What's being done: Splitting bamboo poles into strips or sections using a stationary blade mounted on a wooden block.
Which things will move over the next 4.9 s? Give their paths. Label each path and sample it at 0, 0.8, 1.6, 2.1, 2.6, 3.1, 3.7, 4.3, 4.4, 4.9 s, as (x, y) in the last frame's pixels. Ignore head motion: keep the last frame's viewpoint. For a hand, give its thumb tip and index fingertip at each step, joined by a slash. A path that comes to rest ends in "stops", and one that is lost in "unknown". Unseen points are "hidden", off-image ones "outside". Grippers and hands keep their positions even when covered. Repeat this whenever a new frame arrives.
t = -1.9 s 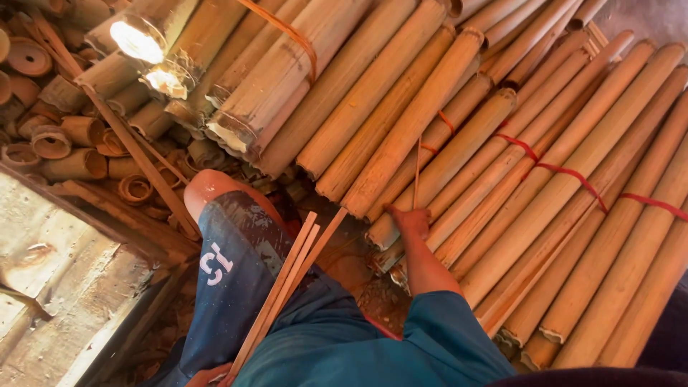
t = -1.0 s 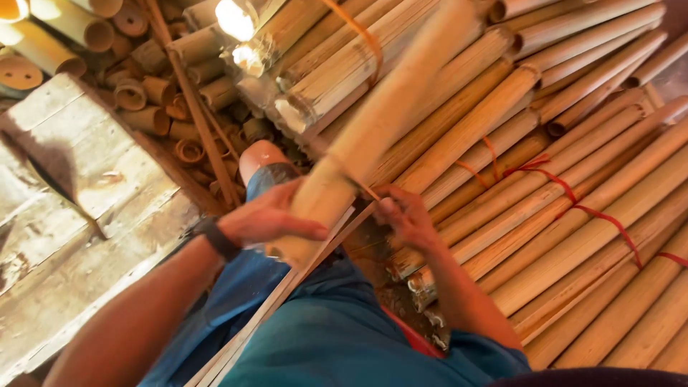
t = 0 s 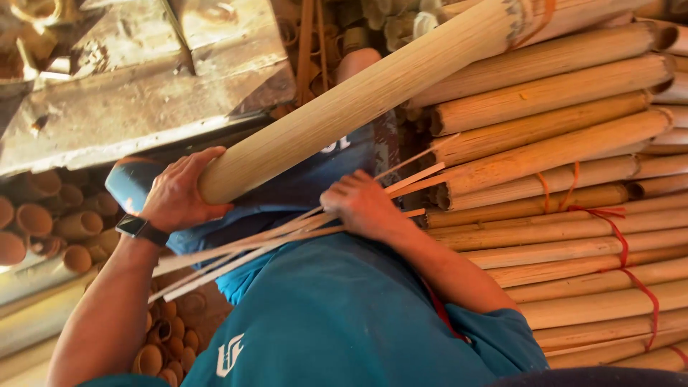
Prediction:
pale bamboo tube: (360, 102) (335, 121) (293, 156) (302, 153) (308, 98) (331, 68) (326, 56) (330, 59) (329, 53) (334, 64)
thin bamboo measuring strip: (312, 213) (265, 239) (314, 147) (294, 145) (310, 79) (314, 46) hidden hidden hidden hidden
left hand: (228, 208)/(221, 147) (212, 224)/(187, 168) (191, 247)/(167, 204) (159, 210)/(155, 196) (250, 149)/(219, 102) (268, 108)/(253, 62) (263, 100)/(244, 61) (262, 96)/(243, 56) (258, 86)/(238, 45) (267, 101)/(247, 61)
right hand: (333, 209)/(331, 207) (339, 227)/(331, 218) (333, 143)/(325, 130) (347, 162)/(334, 107) (364, 120)/(358, 69) (375, 91)/(370, 33) (381, 80)/(382, 20) (375, 81)/(381, 27) (374, 78)/(383, 18) (377, 84)/(382, 32)

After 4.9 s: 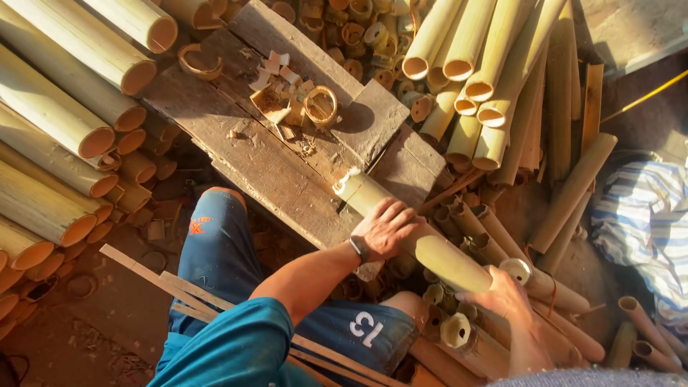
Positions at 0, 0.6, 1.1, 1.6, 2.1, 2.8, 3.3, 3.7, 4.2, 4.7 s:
pale bamboo tube: (451, 264) (448, 258) (435, 283) (386, 291) (381, 302) (380, 304) (388, 303) (440, 328) outside (547, 253)
thin bamboo measuring strip: hidden hidden (444, 269) (393, 275) (394, 289) (371, 277) (387, 296) (443, 309) hidden hidden
small pale bamboo chip: hidden hidden (351, 174) (351, 174) (351, 174) (351, 174) (351, 174) (351, 174) (340, 159) hidden
left hand: (400, 239)/(419, 217) (399, 237)/(420, 208) (365, 220)/(349, 181) (294, 202)/(286, 192) (352, 38)/(358, 5) (316, 226)/(297, 197) (311, 218)/(297, 211) (326, 221)/(320, 206) (341, 158)/(343, 151) (436, 319)/(471, 230)
right hand: (458, 297)/(481, 272) (455, 290)/(474, 271) (438, 316)/(459, 285) (385, 320)/(419, 291) (378, 331)/(410, 299) (410, 315)/(415, 306) (387, 329)/(372, 321) (469, 349)/(460, 325) outside (462, 351)/(478, 316)

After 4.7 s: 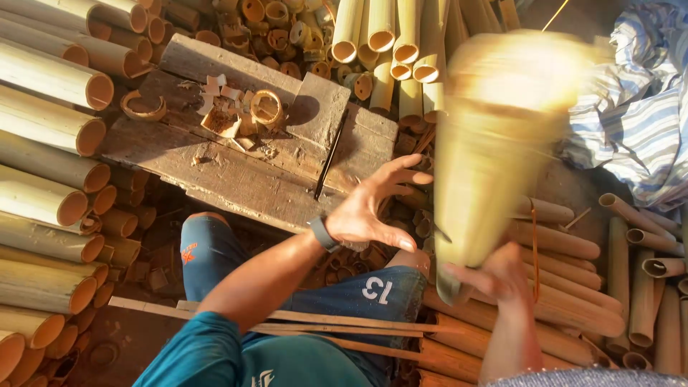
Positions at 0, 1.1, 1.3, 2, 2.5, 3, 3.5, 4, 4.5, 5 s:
pale bamboo tube: (489, 161) (417, 209) (414, 207) (419, 200) (418, 198) (423, 199) (424, 217) (415, 243) (405, 264) (428, 272)
thin bamboo measuring strip: hidden (421, 195) (417, 192) (507, 222) hidden hidden hidden (506, 287) (495, 308) (506, 313)
bamboo node offcut: hidden hidden hidden hidden hidden hidden (307, 155) (302, 135) (285, 145) hidden
left hand: (409, 242)/(414, 160) (370, 211)/(379, 179) (366, 208)/(377, 177) (381, 204)/(380, 176) (381, 205)/(383, 171) (377, 202)/(379, 176) (381, 212)/(389, 169) (306, 145)/(304, 109) (274, 144)/(294, 128) (360, 228)/(392, 208)
right hand: (449, 270)/(454, 237) (432, 245)/(445, 204) (432, 241)/(442, 202) (439, 236)/(453, 204) (435, 229)/(450, 200) (436, 226)/(451, 199) (429, 241)/(445, 208) (425, 275)/(445, 241) (416, 295)/(436, 264) (428, 303)/(451, 268)

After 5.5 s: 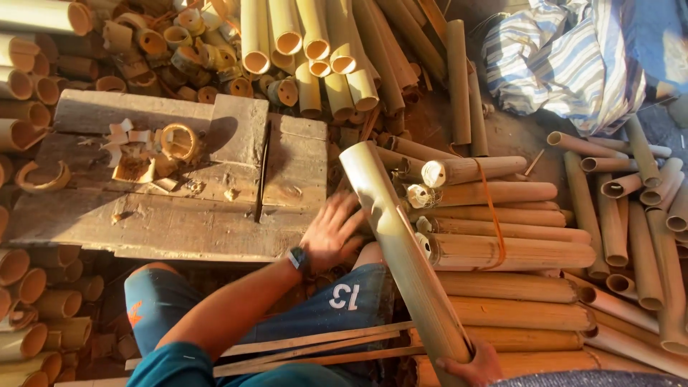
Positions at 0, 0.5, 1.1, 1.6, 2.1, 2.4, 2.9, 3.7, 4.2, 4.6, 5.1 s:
pale bamboo tube: (409, 263) (404, 62) (339, 41) stops
orange-tan bamboo tube: hidden hidden (511, 375) (511, 375) (522, 379) (538, 380) (451, 292) (373, 287) (395, 236) (395, 229) (393, 226)
thin bamboo measuring strip: (450, 163) (434, 51) (544, 228) (506, 340) outside outside (450, 300) (376, 274) (393, 225) (387, 216) hidden
left hand: (355, 236)/(364, 214) (334, 270)/(327, 266) (351, 265)/(346, 256) (434, 287)/(441, 251) (445, 309)/(448, 284) outside/(487, 340) (337, 331)/(365, 272) (267, 285)/(268, 276) (329, 248)/(329, 216) (337, 247)/(325, 209) (343, 246)/(333, 209)
right hand: (441, 356)/(452, 332) (419, 105)/(445, 103) (548, 294)/(540, 301) outside (465, 364)/(462, 381) outside/(489, 370) (479, 330)/(479, 317) (411, 287)/(398, 259) (409, 261)/(411, 221) (408, 255)/(408, 215) (410, 249)/(414, 218)

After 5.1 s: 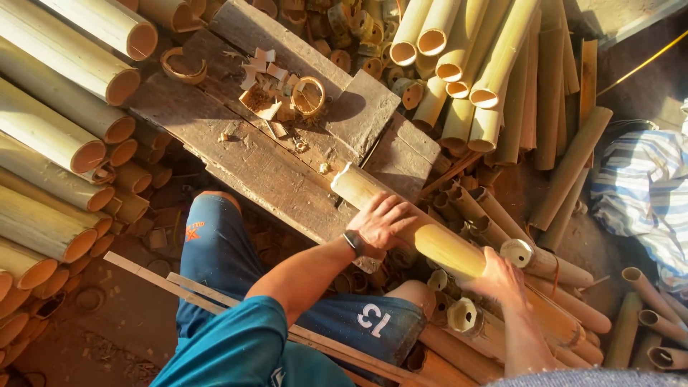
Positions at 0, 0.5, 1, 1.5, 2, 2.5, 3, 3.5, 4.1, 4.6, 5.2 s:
orange-tan bamboo tube: (456, 256) (457, 253) (457, 252) (445, 274) (424, 292) (434, 287) (423, 300) (441, 315) (614, 349) (422, 254) (453, 252)
thin bamboo measuring strip: hidden hidden hidden hidden (509, 326) (430, 261) (423, 287) (437, 311) (591, 306) (436, 244) (456, 236)
jagged bamboo end offcut: hidden hidden hidden (327, 192) (307, 119) hidden hidden hidden hidden hidden hidden
left hand: (406, 248)/(419, 212) (402, 230)/(415, 204) (398, 229)/(414, 205) (387, 227)/(375, 186) (329, 172)/(323, 151) (360, 233)/(347, 197) (391, 254)/(379, 232) (357, 242)/(350, 233) (427, 254)/(421, 207) (421, 220)/(416, 210) (401, 238)/(414, 213)
right hand: (463, 287)/(481, 261) (460, 280)/(479, 256) (454, 280)/(475, 252) (445, 298)/(462, 269) (430, 327)/(444, 282) (431, 315)/(468, 288) (449, 324)/(450, 303) (442, 326)/(411, 310) (560, 326)/(562, 326) (446, 307)/(466, 268) (457, 287)/(479, 250)

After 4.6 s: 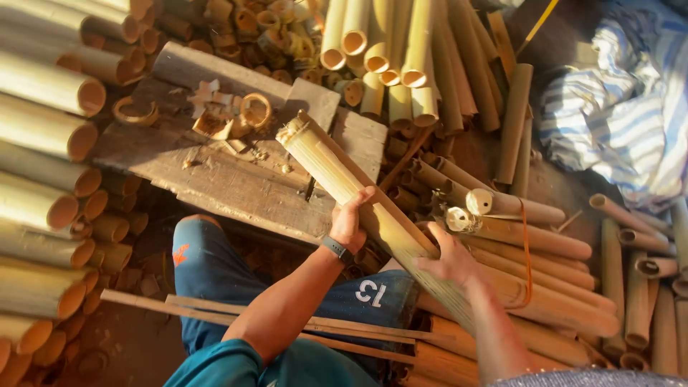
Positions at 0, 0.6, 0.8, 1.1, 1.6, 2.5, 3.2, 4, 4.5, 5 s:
orange-tan bamboo tube: (385, 224) (415, 217) (414, 215) (411, 208) (414, 208) (416, 206) (418, 232) (406, 271) (425, 258) (428, 110)
thin bamboo measuring strip: (392, 210) (413, 201) (414, 199) (411, 194) hidden hidden hidden (470, 265) (519, 275) (480, 252)
bamboo node offcut: hidden hidden hidden hidden hidden hidden (293, 172) (264, 202) hidden hidden
left hand: (371, 190)/(368, 184) (365, 216)/(370, 190) (360, 215)/(373, 185) (369, 212)/(374, 176) (373, 213)/(376, 185) (377, 216)/(377, 175) (319, 185)/(293, 155) (299, 205)/(295, 193) (309, 242)/(339, 196) (394, 167)/(377, 145)
right hand: (415, 263)/(426, 226) (426, 247)/(438, 210) (424, 246)/(437, 205) (426, 238)/(436, 200) (430, 238)/(443, 208) (422, 231)/(440, 203) (425, 258)/(435, 230) (412, 293)/(420, 247) (425, 283)/(446, 240) (490, 301)/(510, 313)

